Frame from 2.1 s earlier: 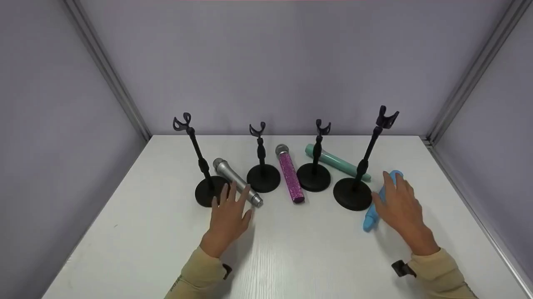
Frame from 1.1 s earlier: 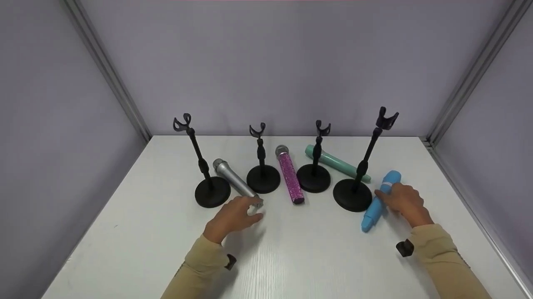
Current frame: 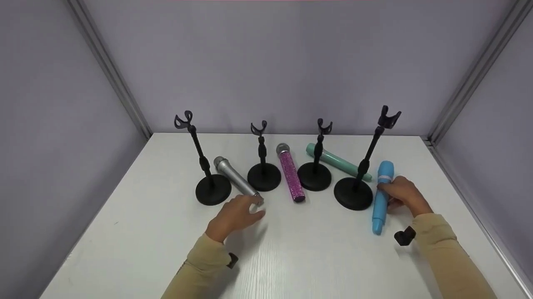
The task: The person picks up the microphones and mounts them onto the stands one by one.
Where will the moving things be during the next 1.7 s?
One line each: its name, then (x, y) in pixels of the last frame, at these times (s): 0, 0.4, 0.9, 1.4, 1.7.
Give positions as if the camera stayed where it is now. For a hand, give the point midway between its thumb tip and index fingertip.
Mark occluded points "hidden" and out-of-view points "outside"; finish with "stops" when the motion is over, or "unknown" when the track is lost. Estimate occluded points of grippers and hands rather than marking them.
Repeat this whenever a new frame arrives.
blue microphone: (382, 197) (390, 186) (392, 180) (397, 172) (399, 170)
left hand: (262, 208) (268, 205) (279, 200) (305, 195) (316, 191)
right hand: (383, 189) (392, 175) (392, 169) (395, 162) (396, 161)

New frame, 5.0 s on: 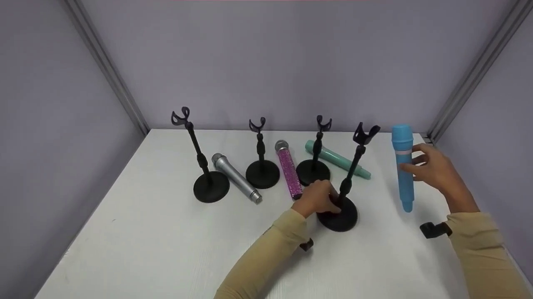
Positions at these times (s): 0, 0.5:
black microphone stand with round base: (346, 184) (332, 185)
left hand: (339, 206) (325, 207)

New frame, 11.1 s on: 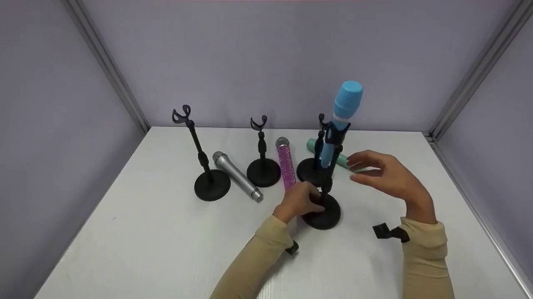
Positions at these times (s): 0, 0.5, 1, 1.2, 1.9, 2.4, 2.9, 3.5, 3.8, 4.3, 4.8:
right hand: (349, 169) (333, 176) (324, 181) stops

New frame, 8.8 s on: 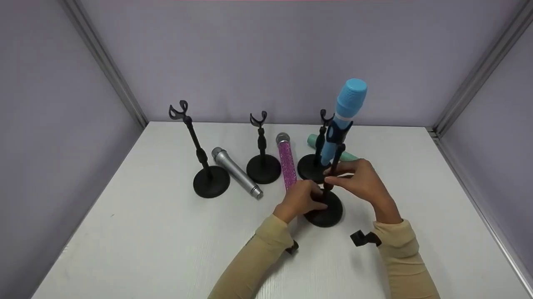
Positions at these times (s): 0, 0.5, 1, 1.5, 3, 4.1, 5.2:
blue microphone: (341, 121) (341, 121) (341, 121) (341, 121) (341, 121) (336, 149) (335, 150)

